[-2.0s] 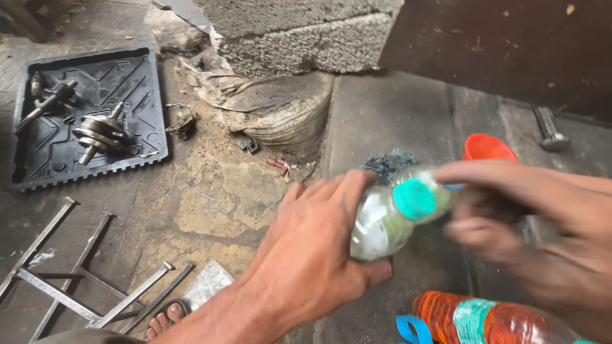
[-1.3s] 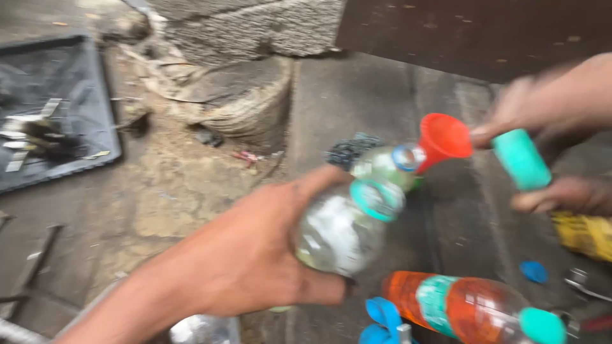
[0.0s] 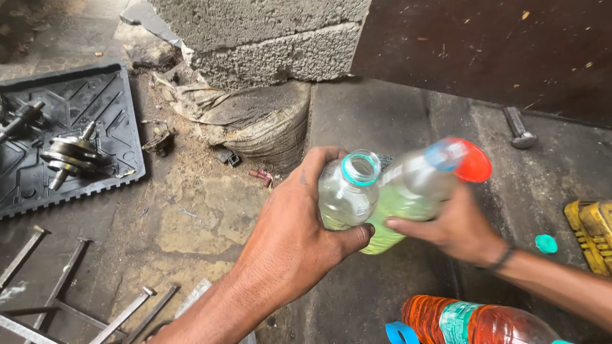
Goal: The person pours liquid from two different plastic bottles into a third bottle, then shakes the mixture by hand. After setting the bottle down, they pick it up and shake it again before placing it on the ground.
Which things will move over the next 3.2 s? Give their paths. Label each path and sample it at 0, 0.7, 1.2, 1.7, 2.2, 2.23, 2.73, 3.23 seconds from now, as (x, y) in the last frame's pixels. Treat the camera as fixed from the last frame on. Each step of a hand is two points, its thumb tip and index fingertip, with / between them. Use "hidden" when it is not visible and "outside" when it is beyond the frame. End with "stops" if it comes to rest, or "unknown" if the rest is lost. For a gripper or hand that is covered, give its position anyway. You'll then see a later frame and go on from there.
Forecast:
small clear plastic bottle with teal label: (346, 194) (372, 195) (370, 191) (372, 193) (374, 190) stops
large plastic bottle of yellow-green liquid: (409, 199) (506, 215) (496, 196) (500, 192) (499, 186) (499, 186) (507, 185) (509, 184)
left hand: (366, 233)/(344, 161) (380, 241)/(363, 165) (377, 236)/(358, 165) (375, 240)/(357, 165) (377, 236)/(358, 161) stops
right hand: (391, 225)/(394, 184) (483, 240)/(482, 154) (498, 245)/(483, 153) (503, 239)/(490, 144) (509, 238)/(494, 138) (511, 237)/(494, 137) (519, 230)/(505, 138) (514, 206)/(514, 142)

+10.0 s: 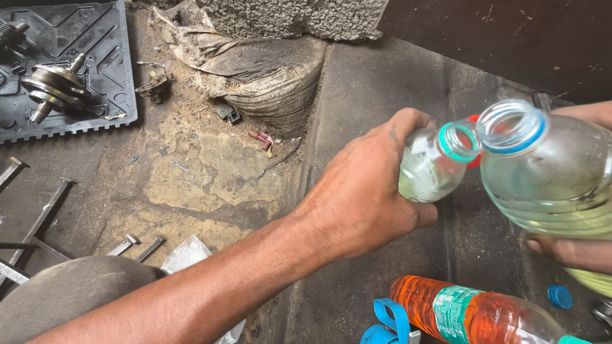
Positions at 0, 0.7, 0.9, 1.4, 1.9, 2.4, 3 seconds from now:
small clear plastic bottle with teal label: (433, 162) (421, 216) (420, 218) (404, 212) stops
large plastic bottle of yellow-green liquid: (555, 191) (513, 230) (511, 237) outside stops
teal bottle cap: (562, 244) (562, 244) (562, 244) (562, 244) (558, 219) (598, 205) (602, 253)
blue bottle cap: (559, 296) (559, 296) (559, 296) (559, 296) (559, 296) (559, 296) (579, 313)
left hand: (429, 217)/(425, 132) (401, 249)/(407, 181) (399, 246)/(407, 186) (386, 243)/(367, 161) (546, 274)/(530, 173) (464, 258)/(448, 149) (555, 285)/(533, 187)
right hand: (533, 229)/(535, 142) (443, 253)/(457, 195) (440, 265)/(450, 203) (566, 275)/(562, 238) (568, 240)/(550, 196) (591, 232)/(583, 180) (566, 327)/(563, 299)

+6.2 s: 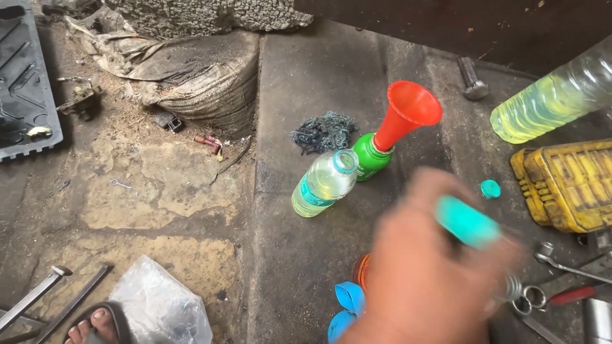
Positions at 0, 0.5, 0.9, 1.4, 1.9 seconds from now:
small clear plastic bottle with teal label: (323, 183) (323, 183) (325, 168) (326, 152) (331, 148)
large plastic bottle of orange liquid with teal label: hidden (427, 253) (446, 222) (454, 194) (465, 183)
teal bottle cap: (467, 222) (348, 178) (296, 159) (296, 147) (303, 143)
left hand: (511, 256)/(476, 219) (346, 205)/(299, 155) (337, 198)/(313, 156) (344, 195)/(311, 141) (345, 196)/(320, 140)

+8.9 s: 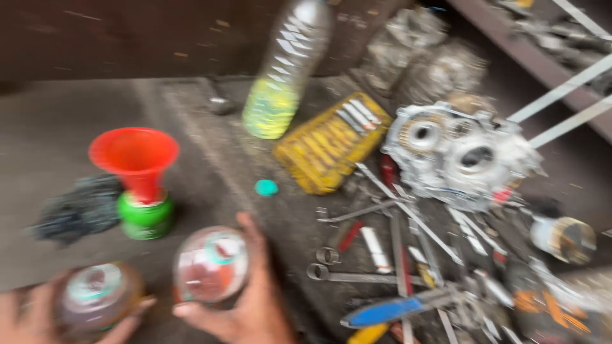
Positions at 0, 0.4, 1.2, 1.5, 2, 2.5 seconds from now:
small clear plastic bottle with teal label: hidden (82, 312) outside stops
large plastic bottle of orange liquid with teal label: (210, 268) (185, 288) outside outside (136, 326) (142, 327)
teal bottle cap: (266, 187) (266, 187) (266, 187) (271, 204) (280, 229) (283, 235)
right hand: (184, 315)/(243, 218) (184, 322)/(236, 225) (281, 223)/(284, 200) (255, 221)/(250, 203) (263, 254)/(249, 223) (258, 268)/(264, 241)

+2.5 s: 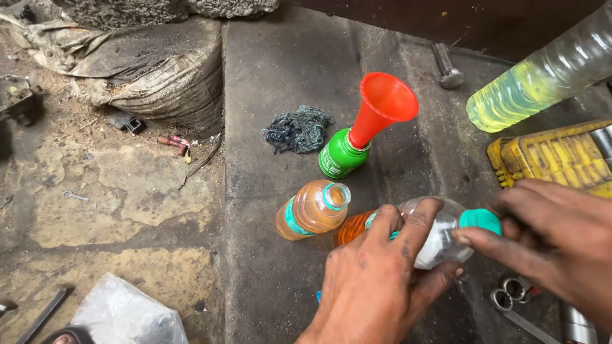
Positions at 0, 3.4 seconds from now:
left hand: (453, 276)/(428, 203) (354, 229)/(398, 248)
right hand: (475, 240)/(489, 219) (552, 203)/(547, 177)

